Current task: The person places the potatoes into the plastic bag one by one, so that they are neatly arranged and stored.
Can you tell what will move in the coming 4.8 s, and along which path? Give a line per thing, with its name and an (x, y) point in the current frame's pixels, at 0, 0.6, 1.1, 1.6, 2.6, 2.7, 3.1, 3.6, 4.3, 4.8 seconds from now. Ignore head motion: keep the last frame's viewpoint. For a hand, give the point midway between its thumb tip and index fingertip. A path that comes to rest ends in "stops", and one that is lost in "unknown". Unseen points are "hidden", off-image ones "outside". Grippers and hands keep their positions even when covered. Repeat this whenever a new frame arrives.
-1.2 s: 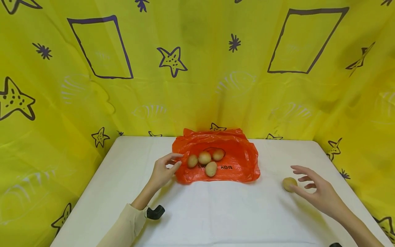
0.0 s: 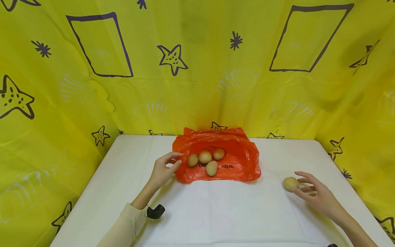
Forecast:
small round yellow potato: (290, 184) (290, 184) (290, 184) (291, 184) (291, 184) (291, 184) (291, 183) (290, 179) (294, 169) (291, 168)
right hand: (298, 182) (295, 184) (293, 184) (293, 184) (293, 184) (294, 184) (294, 182) (293, 179) (297, 168) (294, 168)

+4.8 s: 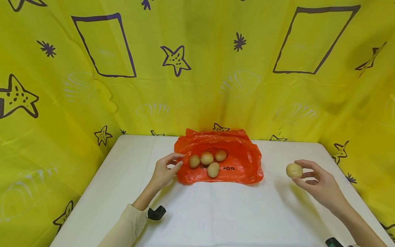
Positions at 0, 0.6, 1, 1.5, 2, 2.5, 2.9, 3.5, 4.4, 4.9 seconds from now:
small round yellow potato: (294, 171) (287, 170) (280, 169) (269, 167) (254, 165) (239, 166) (230, 165) (226, 167) stops
right hand: (297, 171) (290, 171) (283, 170) (272, 168) (256, 167) (241, 167) (232, 167) (228, 168) stops

